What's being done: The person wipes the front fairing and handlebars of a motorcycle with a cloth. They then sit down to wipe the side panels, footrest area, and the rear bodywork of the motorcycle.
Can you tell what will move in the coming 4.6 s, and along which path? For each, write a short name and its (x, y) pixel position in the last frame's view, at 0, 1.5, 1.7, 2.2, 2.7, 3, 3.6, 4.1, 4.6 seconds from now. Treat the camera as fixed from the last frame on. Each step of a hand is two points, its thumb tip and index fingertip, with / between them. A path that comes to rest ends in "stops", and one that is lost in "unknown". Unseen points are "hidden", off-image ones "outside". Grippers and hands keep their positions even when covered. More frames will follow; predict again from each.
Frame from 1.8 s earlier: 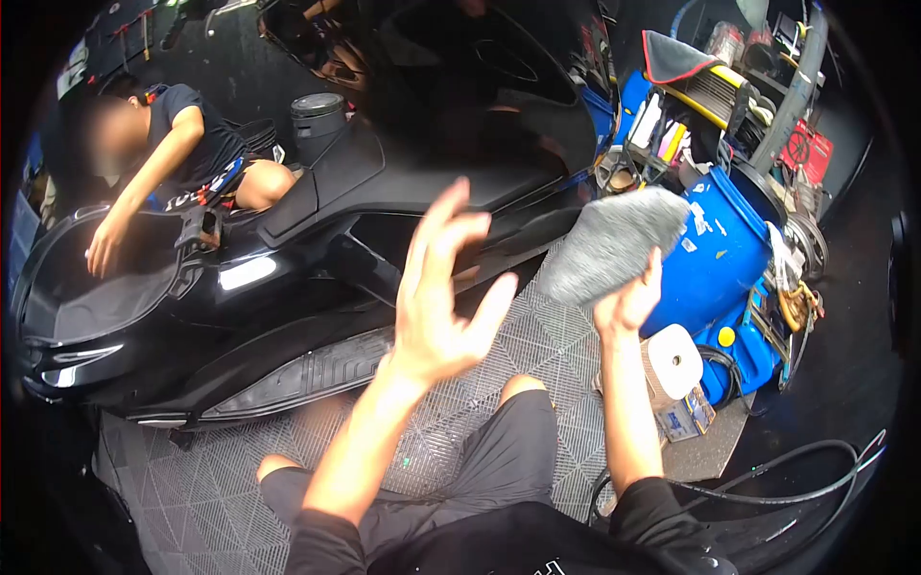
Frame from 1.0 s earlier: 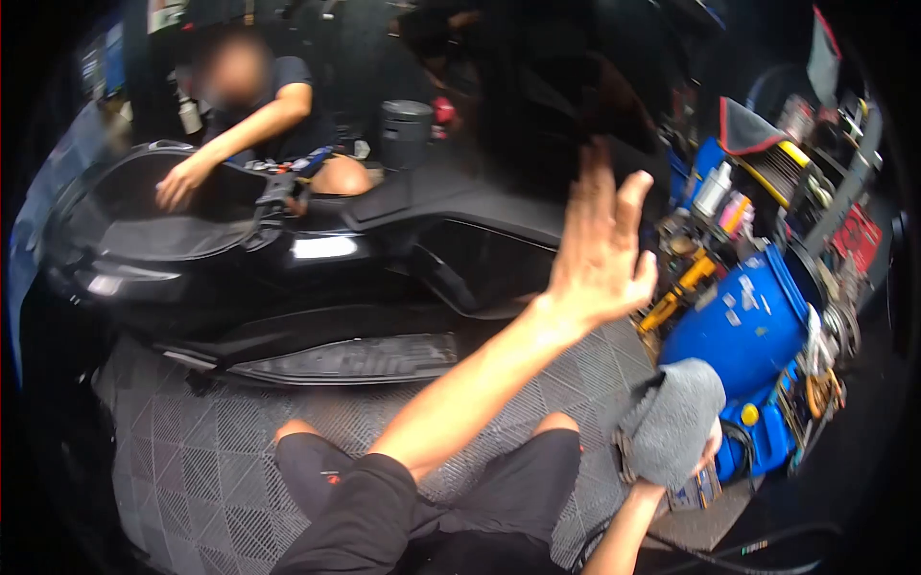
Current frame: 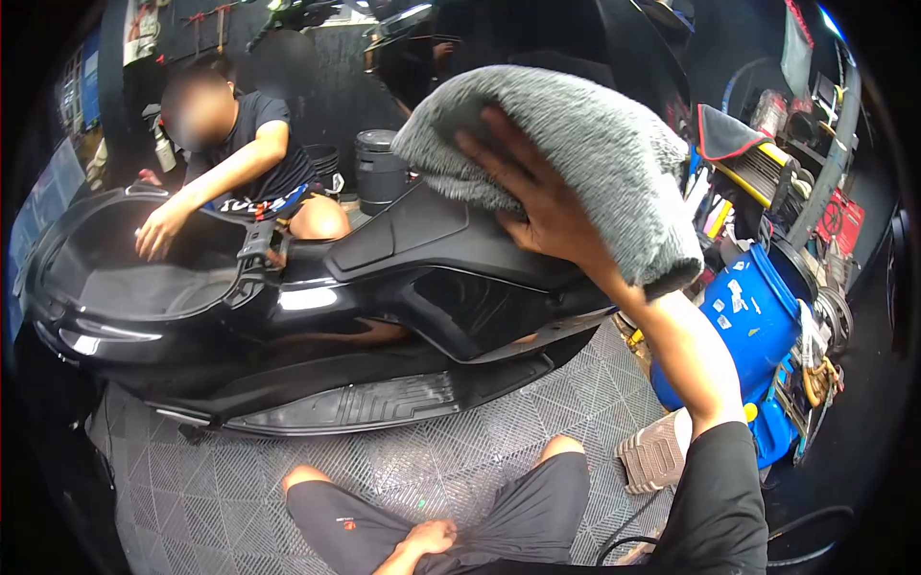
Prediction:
gray microfiber cloth: (568, 151) (630, 447) (629, 446) (594, 213) (570, 166) (586, 167) (578, 68) (573, 176) (669, 227)
left hand: (454, 532)/(452, 525) (693, 293)/(665, 286) (674, 293)/(659, 288) (479, 523)/(472, 517) (445, 535)/(443, 530) (449, 539)/(448, 535) (455, 548)/(453, 543) (460, 548)/(459, 539) (442, 547)/(441, 539)
right hand: (520, 221)/(474, 154) (665, 443)/(647, 425) (671, 438)/(653, 416) (552, 277)/(550, 208) (515, 229)/(514, 143) (493, 228)/(512, 115) (481, 132)/(493, 3) (540, 216)/(493, 159) (635, 280)/(620, 224)

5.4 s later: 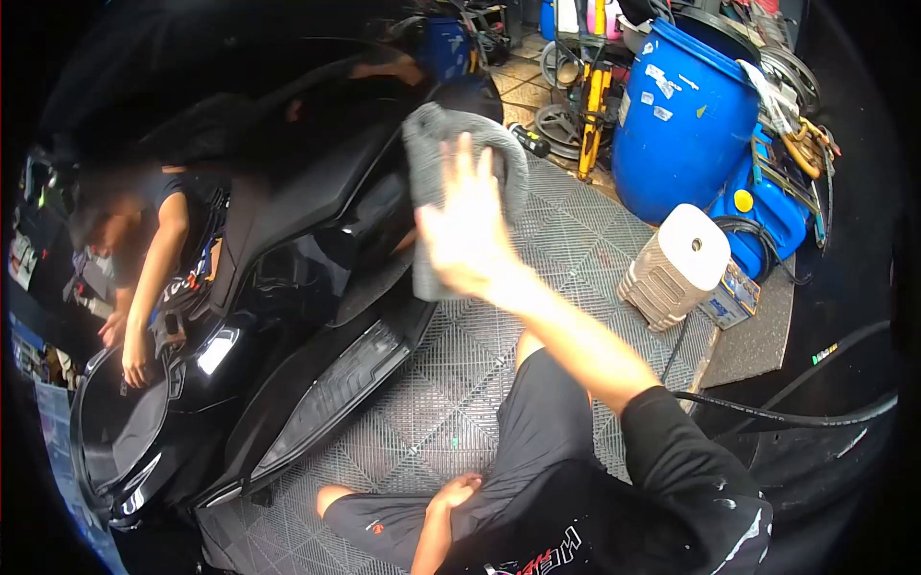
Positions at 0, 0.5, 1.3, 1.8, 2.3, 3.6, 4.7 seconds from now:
gray microfiber cloth: (458, 180) (468, 154) (317, 283) (378, 212) (299, 268) (481, 150) (433, 423)
left hand: (479, 482)/(480, 477) (479, 482)/(478, 476) (481, 477)/(481, 471) (477, 478)/(477, 471) (478, 476)/(478, 471) (478, 480)/(476, 475) (372, 453)/(386, 427)
right hand: (436, 205)/(455, 162) (432, 158)/(452, 134) (285, 344)/(264, 318) (378, 283)/(331, 248) (290, 328)/(272, 313) (483, 126)/(496, 107) (461, 394)/(452, 384)

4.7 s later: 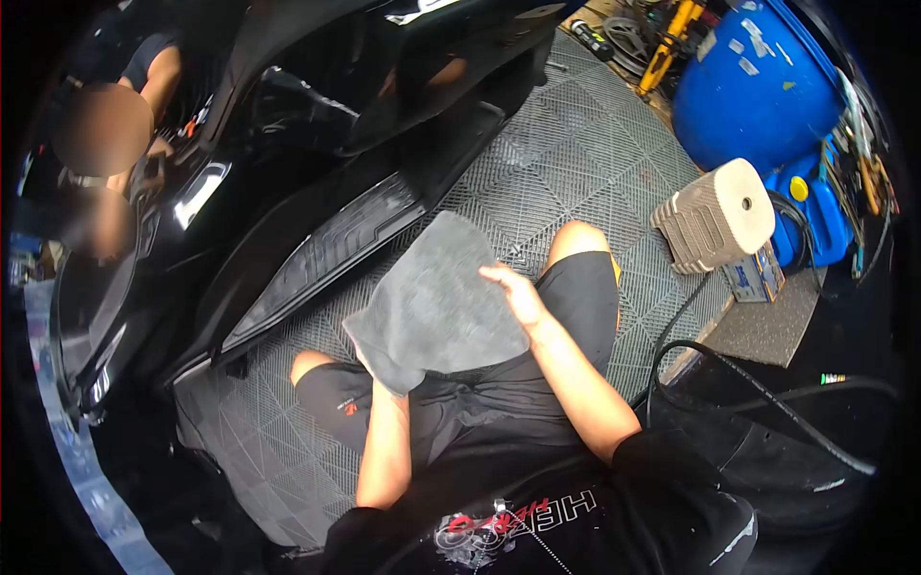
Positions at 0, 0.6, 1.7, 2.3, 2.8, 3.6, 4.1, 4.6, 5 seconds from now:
gray microfiber cloth: (439, 302) (455, 304) (416, 316) (377, 361) (282, 398) (95, 399) (122, 374) (99, 390) (94, 386)
left hand: (360, 329)/(382, 299) (404, 338)/(398, 308) (399, 346)/(387, 325) (343, 365)/(316, 348) (278, 424)/(273, 399) (101, 372)/(85, 375) (131, 344)/(113, 347) (107, 371)/(91, 371) (106, 368)/(90, 368)
right hand: (479, 273)/(470, 260) (513, 304)/(494, 259) (475, 318)/(466, 272) (412, 344)/(403, 322) (306, 454)/(268, 425) (401, 376)/(389, 345) (404, 376)/(392, 352) (416, 357)/(409, 337) (425, 349)/(421, 332)

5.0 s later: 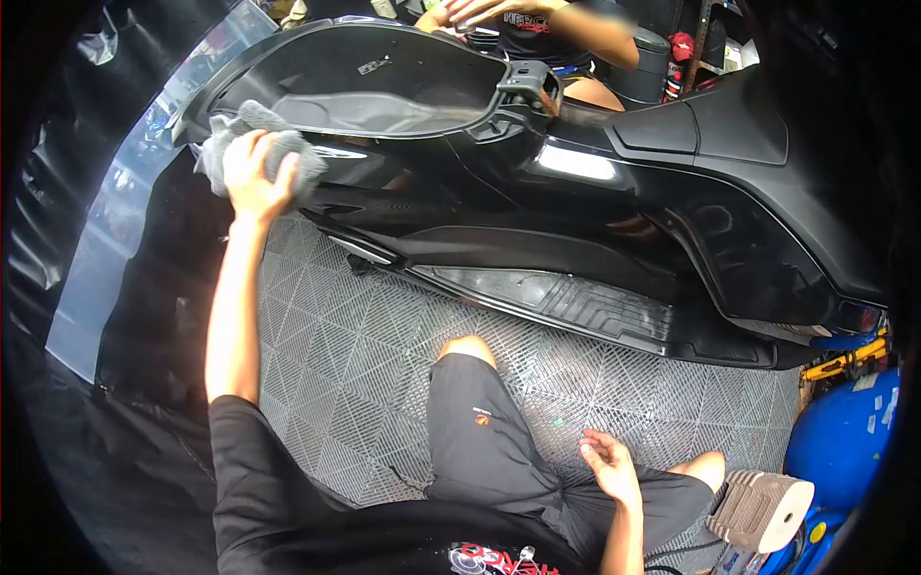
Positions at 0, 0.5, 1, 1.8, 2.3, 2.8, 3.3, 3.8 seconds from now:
gray microfiber cloth: (259, 151) (480, 190) (446, 177) (385, 188) (539, 431) (468, 479) (475, 462) (494, 462)
left hand: (294, 156)/(275, 134) (518, 232)/(526, 189) (479, 216)/(497, 173) (445, 193)/(436, 158) (508, 449)/(522, 396) (238, 168)/(216, 152) (218, 94)/(193, 117) (219, 92)/(203, 113)
right hand: (583, 451)/(586, 433) (574, 461)/(578, 444) (592, 459)/(595, 447) (564, 462)/(570, 443) (504, 482)/(547, 411) (482, 479)/(493, 434) (487, 463)/(502, 424) (513, 472)/(516, 430)

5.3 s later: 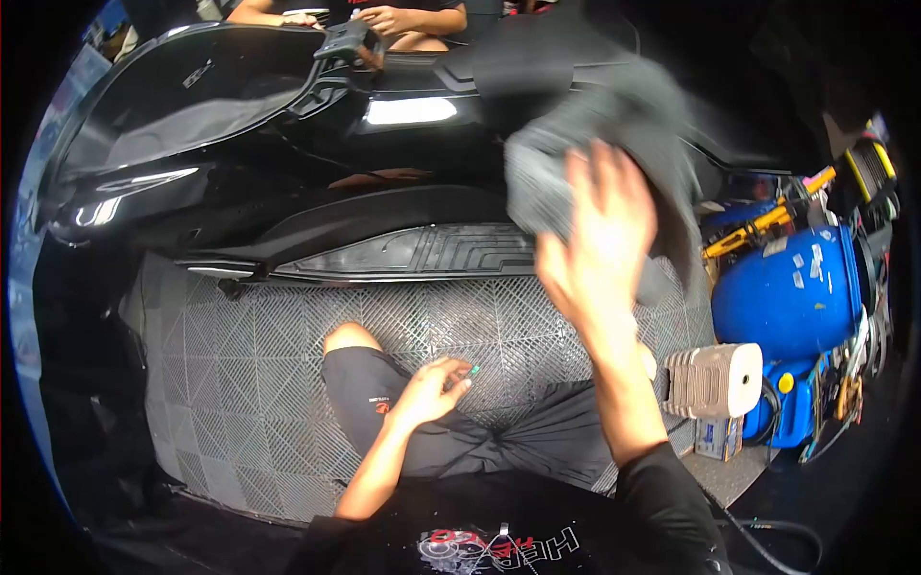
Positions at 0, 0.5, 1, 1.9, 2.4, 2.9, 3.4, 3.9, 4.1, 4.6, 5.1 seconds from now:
gray microfiber cloth: (597, 158) (438, 119) (284, 180) (421, 143) (454, 119) (500, 148) (596, 277) (596, 291) (783, 257) (636, 160) (682, 177)
left hand: (466, 380)/(465, 364) (428, 258)/(418, 258) (423, 261)/(409, 259) (421, 256)/(410, 252) (423, 260)/(411, 259) stops
right hand: (560, 230)/(581, 160) (401, 154)/(394, 96) (278, 262)/(244, 205) (386, 203)/(395, 135) (390, 152)/(419, 93) (453, 191)/(471, 132) (652, 281)/(630, 253) (683, 320)/(659, 290) (734, 317)/(758, 262) (599, 209)/(583, 156) (647, 240)/(637, 173)

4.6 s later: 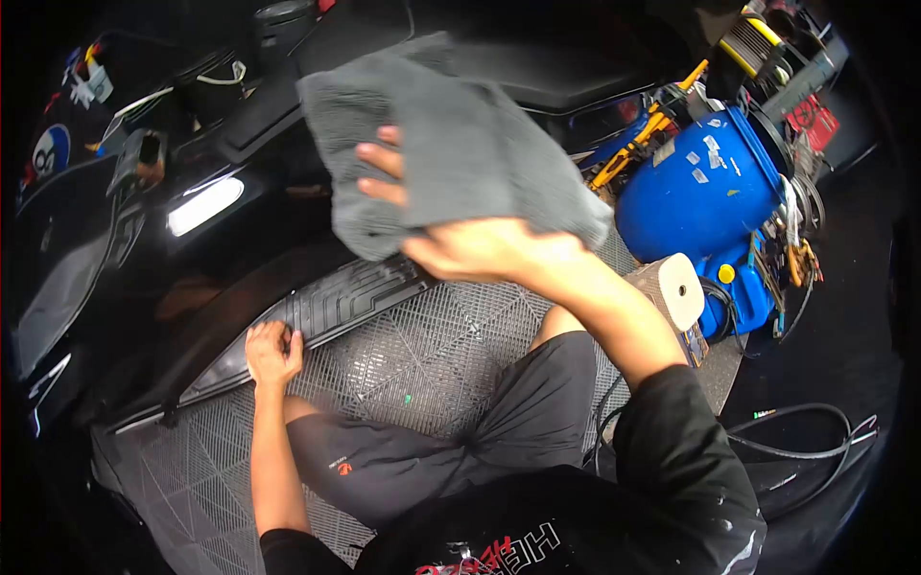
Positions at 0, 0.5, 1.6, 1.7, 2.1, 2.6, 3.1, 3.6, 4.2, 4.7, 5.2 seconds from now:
gray microfiber cloth: (439, 155) (504, 149) (574, 185) (629, 162) (391, 237) (633, 264) (569, 191) (559, 211) (589, 192) (549, 304) (590, 197)
right hand: (416, 231)/(370, 183) (484, 244)/(438, 175) (519, 181)/(564, 155) (618, 158)/(600, 139) (297, 326)/(301, 290) (619, 274)/(604, 248) (534, 220)/(542, 213) (512, 244)/(533, 216) (545, 211)/(549, 203) (603, 294)/(586, 278) (588, 179)/(581, 166)

